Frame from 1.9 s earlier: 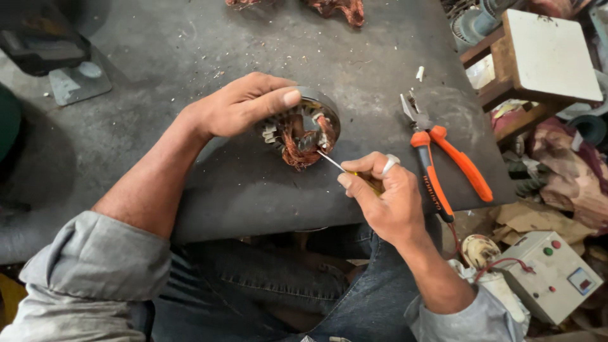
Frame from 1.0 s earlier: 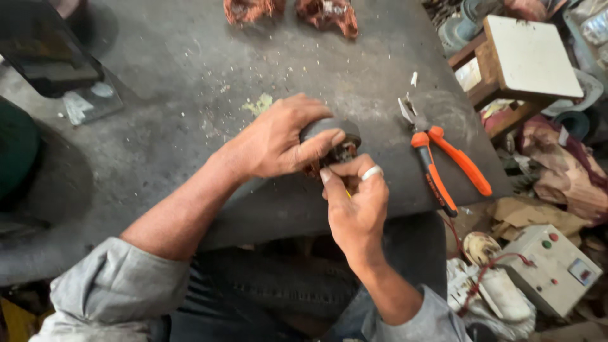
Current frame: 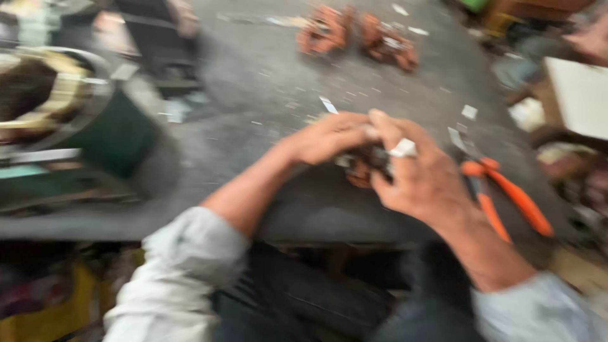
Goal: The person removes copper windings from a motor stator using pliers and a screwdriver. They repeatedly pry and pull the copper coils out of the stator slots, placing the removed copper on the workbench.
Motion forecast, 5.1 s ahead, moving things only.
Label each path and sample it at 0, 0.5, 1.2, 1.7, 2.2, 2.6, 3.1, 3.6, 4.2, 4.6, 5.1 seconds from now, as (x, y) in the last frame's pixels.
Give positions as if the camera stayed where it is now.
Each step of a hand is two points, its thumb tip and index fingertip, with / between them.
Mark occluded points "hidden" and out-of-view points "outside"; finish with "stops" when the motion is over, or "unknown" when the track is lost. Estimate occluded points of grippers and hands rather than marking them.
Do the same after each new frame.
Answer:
grey motor stator with copper windings: (364, 160) (371, 151) (367, 147) (362, 148) (368, 157) (373, 153) (369, 154) (366, 158) stops
orange-handled pliers: (484, 175) (484, 175) (484, 175) (484, 175) (484, 175) (485, 169) (454, 133) stops
left hand: (373, 133)/(384, 135) (390, 117)/(396, 128) (397, 109)/(400, 115) (393, 105)/(405, 112) (391, 130)/(392, 129) (374, 136)/(372, 141) (373, 167)/(368, 147) (354, 173)/(348, 161) (352, 172)/(360, 162) (362, 176)/(352, 164) (352, 179)/(352, 164)
right hand: (377, 171)/(377, 115) (379, 161)/(387, 103) (387, 148)/(366, 91) (381, 142)/(368, 108) (370, 136)/(364, 125) (472, 215)/(508, 171) (378, 195)/(411, 138) (347, 188)/(395, 127) (348, 192)/(390, 125) (350, 189)/(394, 128) (387, 172)/(416, 112)

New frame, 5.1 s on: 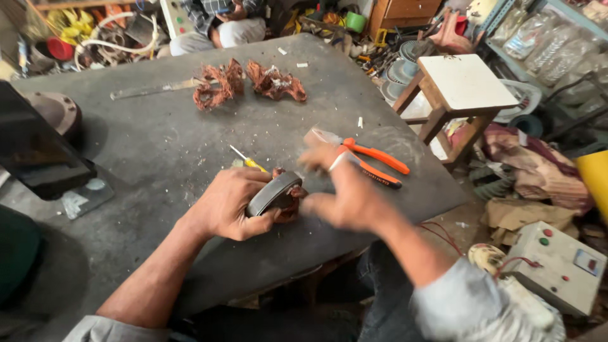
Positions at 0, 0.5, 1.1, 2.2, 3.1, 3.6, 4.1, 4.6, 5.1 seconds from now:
grey motor stator with copper windings: (278, 196) (294, 209) (284, 187) (286, 194) (295, 190) (283, 190) (274, 186) (271, 183) (274, 178)
yellow-handled screwdriver: (248, 161) (248, 161) (248, 161) (337, 229) (314, 208) (329, 209) (320, 212) (297, 201) (294, 200)
left hand: (270, 219)/(268, 204) (281, 249)/(274, 226) (279, 212)/(278, 197) (289, 195)/(288, 171) (305, 190)/(294, 168) (279, 183)/(280, 169) (267, 177)/(270, 170) (266, 171)/(266, 158) (268, 160)/(270, 151)
right hand: (301, 201)/(304, 143) (318, 113)/(307, 106) (317, 141)/(299, 120) (337, 233)/(333, 217) (323, 207)/(323, 205) (325, 199)/(322, 209) (316, 203)/(315, 214) (300, 200)/(308, 205) (298, 197)/(309, 186)

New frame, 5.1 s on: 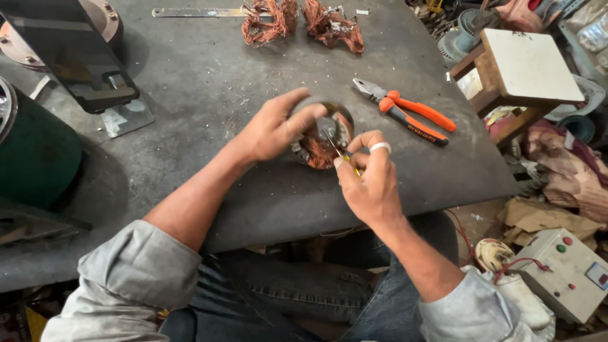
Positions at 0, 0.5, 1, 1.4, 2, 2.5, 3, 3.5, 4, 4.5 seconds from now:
grey motor stator with copper windings: (321, 133) (339, 146) (328, 140) (319, 145) (316, 134) (313, 133) (321, 139) (322, 146) (332, 167) (330, 164)
yellow-handled screwdriver: (346, 159) (343, 168) (386, 133) (410, 135) stops
left hand: (321, 111)/(320, 104) (341, 153)/(337, 127) (328, 119)/(328, 117) (320, 124)/(323, 122) (328, 99)/(340, 105) (319, 97)/(328, 101) (317, 122)/(331, 120) (319, 174)/(330, 128) (324, 224)/(330, 138) (327, 209)/(333, 151)
right hand: (341, 157)/(357, 147) (334, 170)/(351, 156) (360, 157)/(370, 107) (332, 147)/(310, 98) (330, 139)/(319, 86) (330, 129)/(298, 80) (345, 152)/(343, 110) (324, 196)/(319, 153) (350, 189)/(324, 184) (343, 184)/(328, 186)

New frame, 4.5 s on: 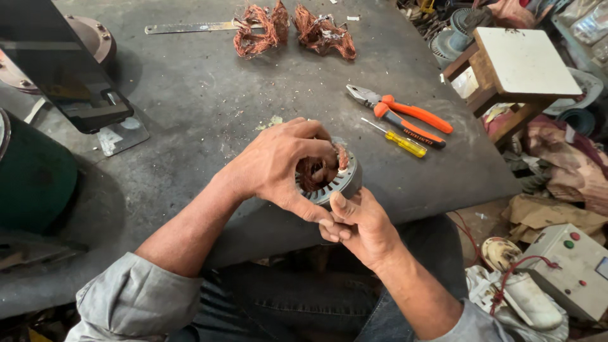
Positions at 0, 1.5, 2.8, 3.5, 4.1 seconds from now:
grey motor stator with copper windings: (326, 173) (325, 160) (307, 147) stops
left hand: (325, 219)/(328, 160) (323, 197)/(313, 161) (305, 137)/(298, 126) (309, 129)/(317, 112) (322, 140)/(324, 127)
right hand: (340, 193)/(325, 195) (329, 178)/(332, 187) (375, 170)/(380, 166) (381, 169)/(385, 166) (396, 121)/(380, 108)

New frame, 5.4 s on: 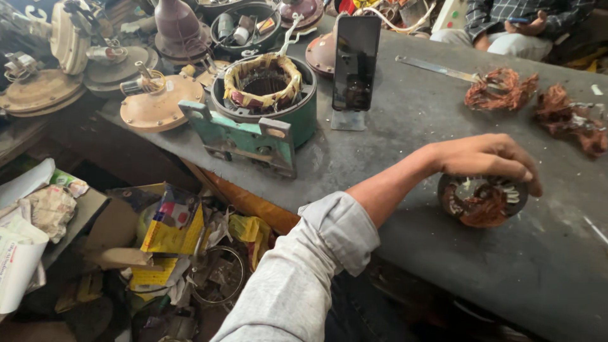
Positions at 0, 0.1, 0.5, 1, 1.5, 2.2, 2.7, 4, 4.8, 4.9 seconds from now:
grey motor stator with copper windings: (483, 195) (483, 198) (473, 202) (474, 209) (480, 220) (479, 204) (482, 208) (498, 235) (486, 232) (487, 232)
yellow-handled screwdriver: (599, 233) (599, 233) (599, 233) (599, 233) (599, 233) (599, 233) (599, 233) outside (538, 311) (539, 310)
orange-handled pliers: hidden hidden outside (517, 297) (509, 284) (502, 298) (513, 304) outside stops
left hand: (533, 183)/(551, 194) (535, 183)/(551, 193) (512, 195)/(531, 204) (526, 195)/(536, 200) (532, 200)/(537, 202) (516, 200)/(504, 182) (518, 195)/(514, 187) (544, 240)/(498, 212) (526, 220)/(489, 218) (528, 221)/(494, 219)

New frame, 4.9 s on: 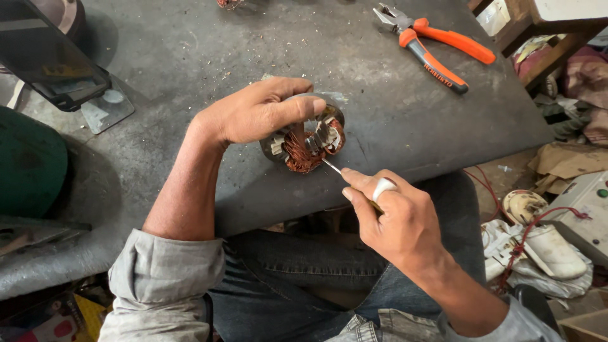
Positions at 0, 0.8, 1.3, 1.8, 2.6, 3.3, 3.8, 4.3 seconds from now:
yellow-handled screwdriver: (358, 188) (334, 166) (322, 156) (343, 114) (369, 57) (373, 61) stops
orange-handled pliers: (420, 38) (420, 38) (420, 38) (420, 38) (420, 38) (429, 205) (349, 216) (341, 202)
left hand: (321, 104)/(306, 115) (329, 110)/(325, 108) (303, 88)/(302, 109) (322, 113)/(322, 95) (316, 95)/(301, 109) (326, 123)/(312, 123) (328, 129)/(311, 127) (335, 130)/(312, 122)
right hand: (348, 190)/(348, 172) (345, 180)/(340, 171) (335, 175)/(323, 157) (311, 162)/(317, 160) (379, 62)/(382, 55) (450, 247)/(427, 210) (391, 250)/(356, 227) (355, 244)/(350, 212)

